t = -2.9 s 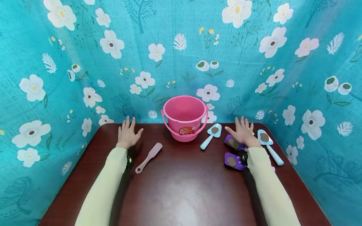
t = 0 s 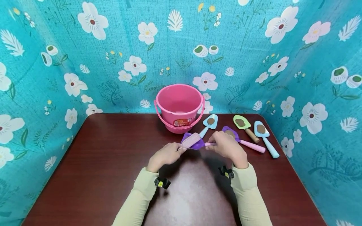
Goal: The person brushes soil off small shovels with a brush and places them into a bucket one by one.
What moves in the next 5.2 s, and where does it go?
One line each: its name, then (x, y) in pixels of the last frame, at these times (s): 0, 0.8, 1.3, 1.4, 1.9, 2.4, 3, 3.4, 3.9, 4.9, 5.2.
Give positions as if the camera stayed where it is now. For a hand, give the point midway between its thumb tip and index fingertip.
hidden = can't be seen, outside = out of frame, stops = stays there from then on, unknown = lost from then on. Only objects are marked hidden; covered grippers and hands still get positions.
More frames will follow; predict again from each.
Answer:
pink brush: (186, 144) (188, 141) (189, 143) (188, 142) (182, 140) (177, 139) (174, 139) (168, 136) (193, 144) (174, 133) (186, 135)
purple shovel with pink handle: (204, 144) (206, 142) (207, 141) (207, 141) (208, 140) (205, 141) (206, 141) (208, 141) (209, 141) (214, 140) (210, 141)
left hand: (186, 153) (186, 152) (188, 152) (188, 152) (182, 150) (177, 150) (172, 149) (168, 146) (191, 153) (174, 144) (185, 147)
right hand: (210, 150) (213, 149) (212, 146) (213, 145) (213, 145) (212, 147) (212, 147) (215, 147) (215, 148) (220, 146) (216, 147)

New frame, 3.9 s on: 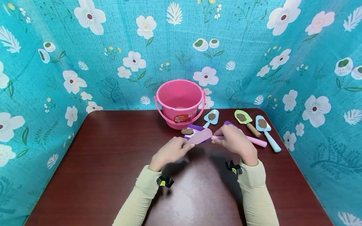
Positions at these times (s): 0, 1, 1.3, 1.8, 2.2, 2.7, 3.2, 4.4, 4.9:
pink brush: (194, 140) (175, 129) (187, 131) (194, 139) (187, 135) (191, 134) (196, 139) (193, 138) (183, 134)
brown soil patch: (187, 131) hidden hidden (177, 135) stops
left hand: (193, 149) (176, 140) (186, 143) (193, 150) (186, 146) (187, 146) (194, 151) (190, 150) (182, 146)

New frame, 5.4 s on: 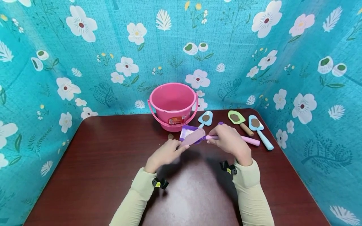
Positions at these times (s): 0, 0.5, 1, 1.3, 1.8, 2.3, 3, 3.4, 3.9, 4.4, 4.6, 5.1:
pink brush: (189, 140) (175, 133) (191, 139) (187, 138) (175, 134) (190, 140) (174, 135) (189, 141) (176, 135) (189, 139) (190, 140) (175, 136)
left hand: (187, 152) (176, 145) (188, 152) (185, 150) (175, 145) (187, 152) (175, 146) (186, 153) (177, 146) (185, 151) (187, 153) (175, 148)

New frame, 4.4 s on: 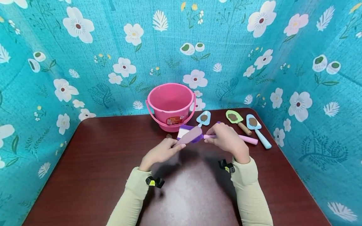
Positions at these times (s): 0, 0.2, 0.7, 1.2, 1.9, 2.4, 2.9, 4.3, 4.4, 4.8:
pink brush: (187, 138) (188, 140) (173, 135) (161, 131) (165, 127) (185, 134) (182, 132) (169, 128) (167, 127) (173, 129)
purple shovel with pink handle: (203, 136) (203, 137) (206, 136) (204, 135) (196, 132) stops
left hand: (183, 150) (185, 152) (173, 147) (162, 142) (167, 139) (183, 146) (181, 143) (171, 138) (169, 137) (174, 140)
right hand: (208, 142) (208, 142) (211, 140) (209, 139) (203, 137) (202, 136) (206, 136) stops

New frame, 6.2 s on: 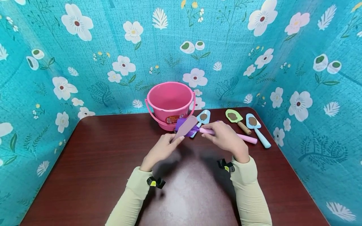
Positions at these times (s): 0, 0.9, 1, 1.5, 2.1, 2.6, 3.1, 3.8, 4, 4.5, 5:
pink brush: (183, 130) (182, 130) (183, 131) (182, 131) (170, 127) (180, 129) (181, 131) (173, 128) (177, 127) (182, 133) (176, 130)
left hand: (182, 143) (181, 143) (182, 143) (182, 143) (173, 138) (179, 142) (180, 143) (175, 140) (180, 140) (181, 145) (180, 140)

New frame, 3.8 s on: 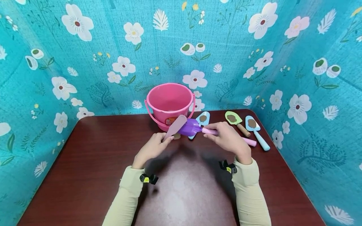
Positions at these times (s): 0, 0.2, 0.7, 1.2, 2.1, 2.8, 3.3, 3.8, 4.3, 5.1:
pink brush: (173, 129) (177, 129) (182, 135) (175, 131) (177, 130) (171, 129) (168, 129) (171, 130) stops
purple shovel with pink handle: (201, 129) (199, 130) (197, 133) (198, 131) (197, 131) (199, 131) (198, 131) (195, 134) stops
left hand: (175, 142) (180, 142) (181, 147) (179, 141) (180, 144) (172, 142) (172, 140) (172, 142) stops
right hand: (206, 134) (204, 135) (202, 136) (203, 135) (202, 136) (204, 135) (204, 136) (200, 139) stops

